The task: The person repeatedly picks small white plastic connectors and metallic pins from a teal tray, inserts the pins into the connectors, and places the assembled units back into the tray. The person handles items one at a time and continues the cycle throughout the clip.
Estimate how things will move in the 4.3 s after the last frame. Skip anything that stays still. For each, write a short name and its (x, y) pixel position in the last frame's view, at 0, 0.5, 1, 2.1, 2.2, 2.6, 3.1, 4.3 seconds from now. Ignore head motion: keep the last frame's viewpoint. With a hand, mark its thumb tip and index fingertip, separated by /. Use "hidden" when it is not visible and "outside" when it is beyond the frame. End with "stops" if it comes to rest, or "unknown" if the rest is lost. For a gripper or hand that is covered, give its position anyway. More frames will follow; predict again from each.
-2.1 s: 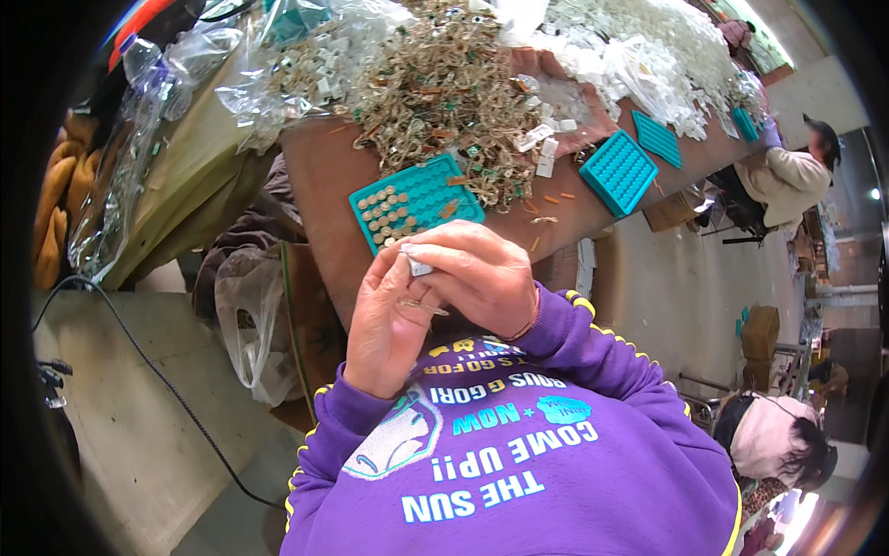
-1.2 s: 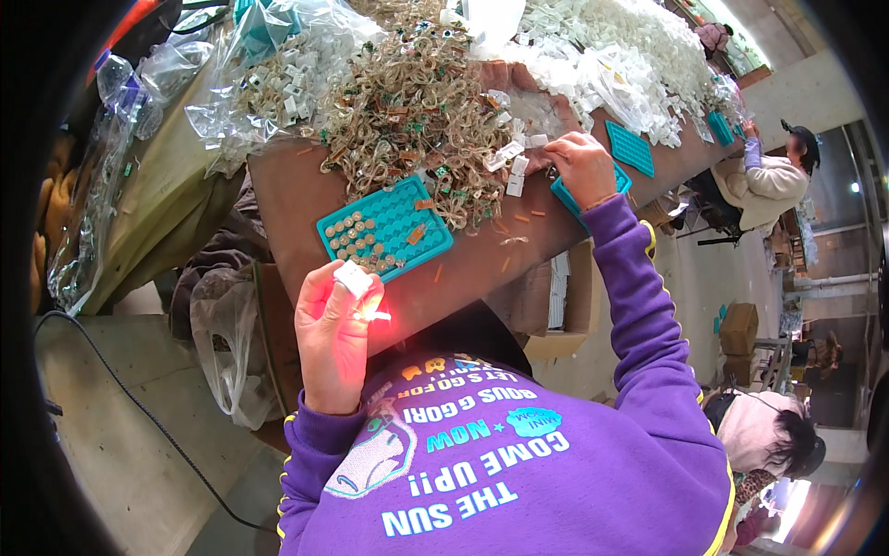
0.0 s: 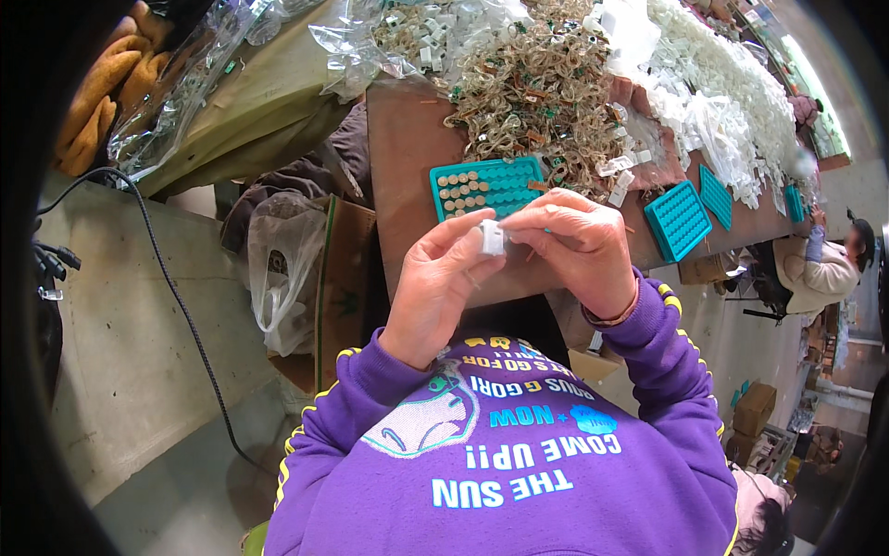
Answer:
white plastic battery case with LED wire: (493, 238) (513, 255) (512, 250) (511, 246) (511, 247) (523, 256) hidden hidden
left hand: (467, 232)/(487, 212) (503, 245)/(516, 226) (496, 238)/(515, 225) (487, 234)/(511, 227) (488, 237)/(512, 230) (510, 260)/(523, 245) (454, 138)/(444, 88) (521, 162)/(514, 127)
right hand: (524, 239)/(511, 225) (529, 253)/(511, 236) (529, 246)/(534, 241) (531, 246)/(534, 237) (532, 247)/(534, 241) (541, 250)/(543, 242) (593, 250)/(597, 249) (572, 138)/(568, 125)

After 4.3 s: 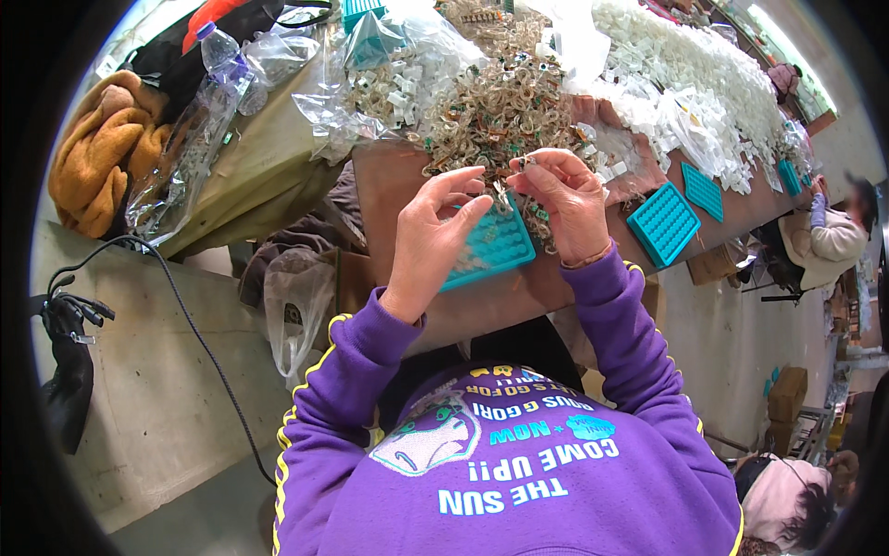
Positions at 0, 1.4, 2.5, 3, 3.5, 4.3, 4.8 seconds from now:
white hinged plastic battery case: hidden hidden hidden hidden hidden (502, 248) (457, 251)
coiled LED wire with small circuit board: (520, 167) (499, 266) (546, 265) (587, 280) (638, 300) (510, 276) (490, 299)
left hand: (488, 201)/(479, 168) (470, 233)/(487, 231) (503, 248)/(509, 245) (581, 279)/(573, 266) (590, 184)/(586, 178) (489, 249)/(497, 250) (463, 276)/(451, 261)
right hand: (532, 169)/(528, 157) (504, 267)/(506, 278) (730, 397)/(755, 338) (586, 285)/(594, 277) (643, 297)/(650, 290) (515, 236)/(506, 228) (480, 270)/(472, 271)

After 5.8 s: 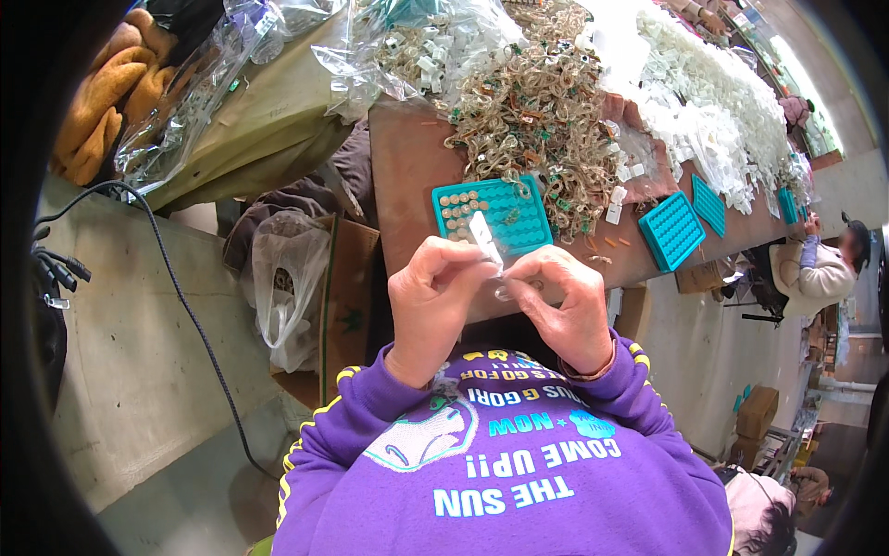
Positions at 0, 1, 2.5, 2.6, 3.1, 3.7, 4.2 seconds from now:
white hinged plastic battery case: (486, 242) (419, 229) (456, 228) (456, 228) (470, 240) (431, 233) (437, 231)
coiled LED wire with small circuit board: (504, 291) (447, 284) (467, 284) (468, 285) hidden hidden (452, 290)
left hand: (486, 269)/(478, 257) (404, 244)/(411, 234) (441, 243)/(444, 236) (442, 244)/(446, 237) (453, 250)/(462, 242) (410, 241)/(422, 234) (417, 239)/(429, 232)
right hand: (512, 286)/(515, 277) (519, 213)/(507, 197) (477, 244)/(474, 234) (476, 244)/(472, 234) (492, 251)/(479, 240) (475, 193)/(470, 180) (475, 199)/(475, 188)

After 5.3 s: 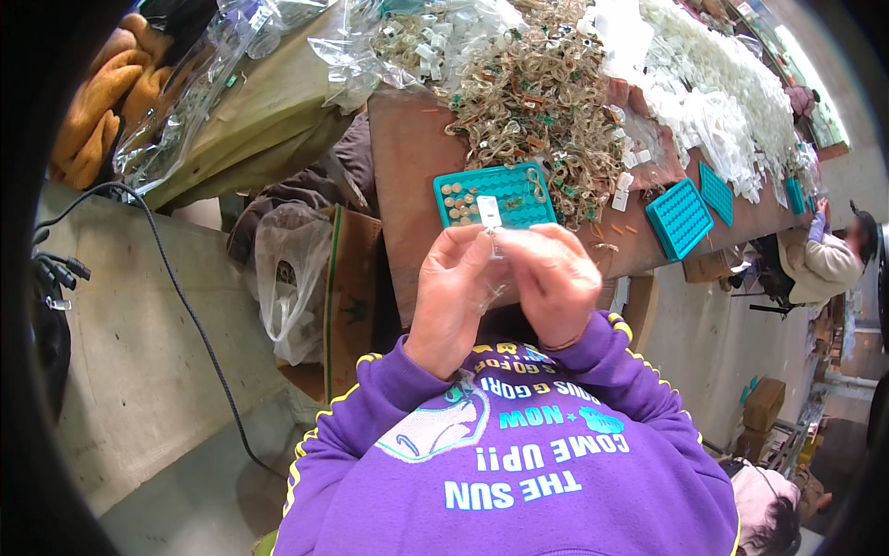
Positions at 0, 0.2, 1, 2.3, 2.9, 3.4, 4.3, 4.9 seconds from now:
white hinged plastic battery case: (490, 224) (519, 240) (517, 251) (496, 235) (495, 236) (511, 236) (505, 237) (520, 242)
coiled LED wire with small circuit board: (495, 292) (508, 303) (524, 293) (501, 286) (497, 283) hidden hidden hidden
left hand: (477, 236)/(489, 229) (495, 239)/(515, 232) (496, 230)/(528, 220) (479, 232)/(488, 220) (485, 237)/(486, 221) (489, 230)/(504, 217) (479, 226)/(494, 218) (498, 234)/(513, 224)
right hand: (515, 253)/(511, 229) (526, 227)/(521, 201) (521, 264)/(517, 232) (686, 169)/(687, 161) (665, 156)/(667, 154) (648, 165)/(646, 164) (529, 240)/(524, 224) (533, 238)/(536, 235)

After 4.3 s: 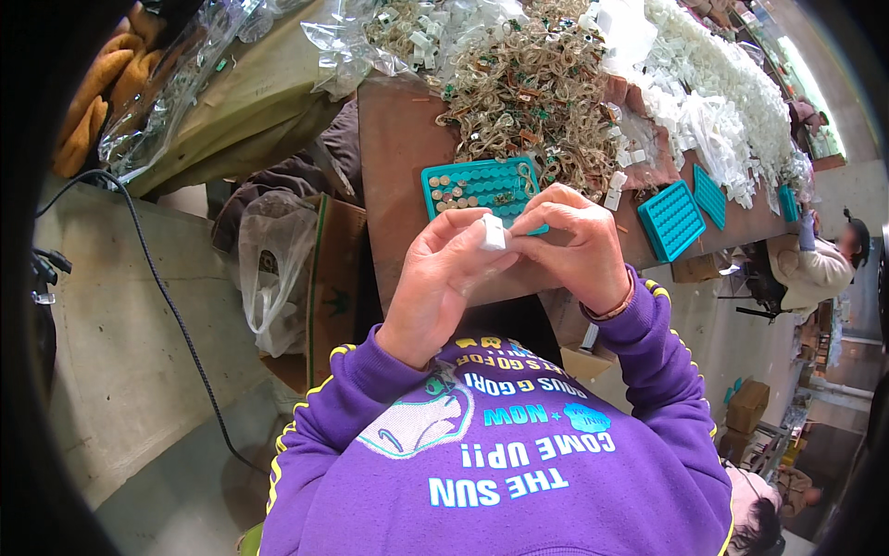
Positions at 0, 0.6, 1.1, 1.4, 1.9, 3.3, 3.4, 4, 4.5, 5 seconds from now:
white hinged plastic battery case: (493, 234) (508, 239) (515, 245) (516, 249) (517, 254) hidden hidden hidden hidden hidden
white hinged plastic battery case: hidden hidden hidden hidden hidden hidden (648, 134) (486, 216) (418, 233) (424, 233)
coiled LED wire with small circuit board: hidden hidden hidden hidden hidden hidden hidden (605, 193) (524, 247) (530, 228)
left hand: (467, 221)/(482, 213) (486, 231)/(502, 220) (501, 234)/(513, 224) (502, 235)/(515, 225) (505, 244)/(517, 236) (635, 165)/(639, 153) (638, 139)/(637, 124) (518, 222)/(514, 203) (473, 218)/(473, 203) (480, 219)/(478, 206)
right hand: (518, 237)/(514, 221) (523, 235)/(526, 233) (528, 244)/(534, 236) (528, 247)/(533, 243) (532, 250)/(534, 247) (660, 198)/(666, 190) (648, 183)/(653, 172) (624, 172)/(620, 177) (531, 218)/(533, 227) (541, 225)/(548, 214)

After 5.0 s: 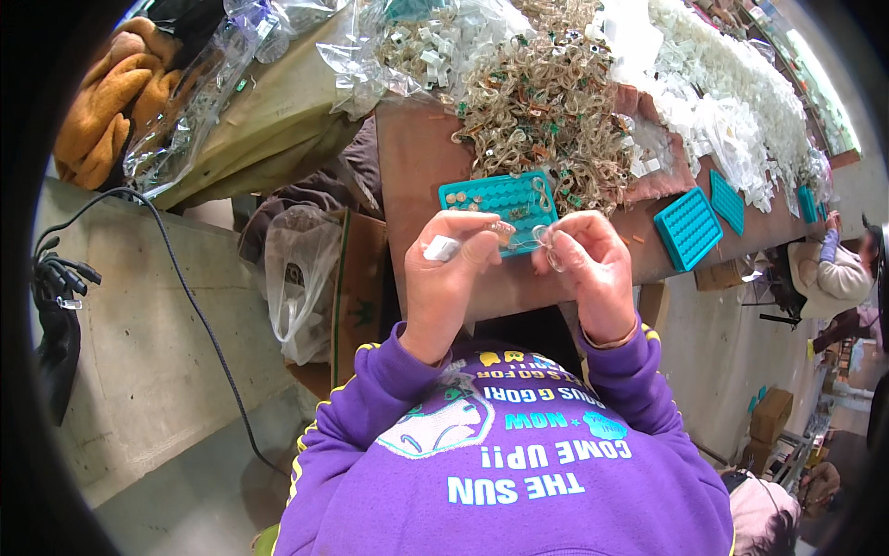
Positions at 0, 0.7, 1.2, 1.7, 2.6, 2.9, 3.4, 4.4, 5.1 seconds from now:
white hinged plastic battery case: (440, 249) (486, 240) (500, 242) (525, 272) (488, 230) (486, 231) (489, 234) (494, 242) (448, 227)
coiled LED wire with small circuit board: (542, 242) (530, 273) (532, 299) (509, 339) (525, 306) (527, 311) (523, 293) (521, 284) (484, 276)
left hand: (493, 234)/(492, 222) (497, 256)/(504, 229) (499, 271)/(490, 250) (516, 294)/(508, 278) (490, 253)/(473, 243) (490, 249)/(472, 242) (492, 251)/(473, 245) (499, 263)/(482, 256) (436, 238)/(445, 235)
right hand: (553, 239)/(560, 228) (535, 252)/(524, 247) (522, 263)/(514, 261) (522, 287)/(519, 282) (528, 280)/(500, 280) (518, 291)/(515, 259) (532, 275)/(504, 261) (522, 276)/(524, 271) (516, 259)/(512, 246)

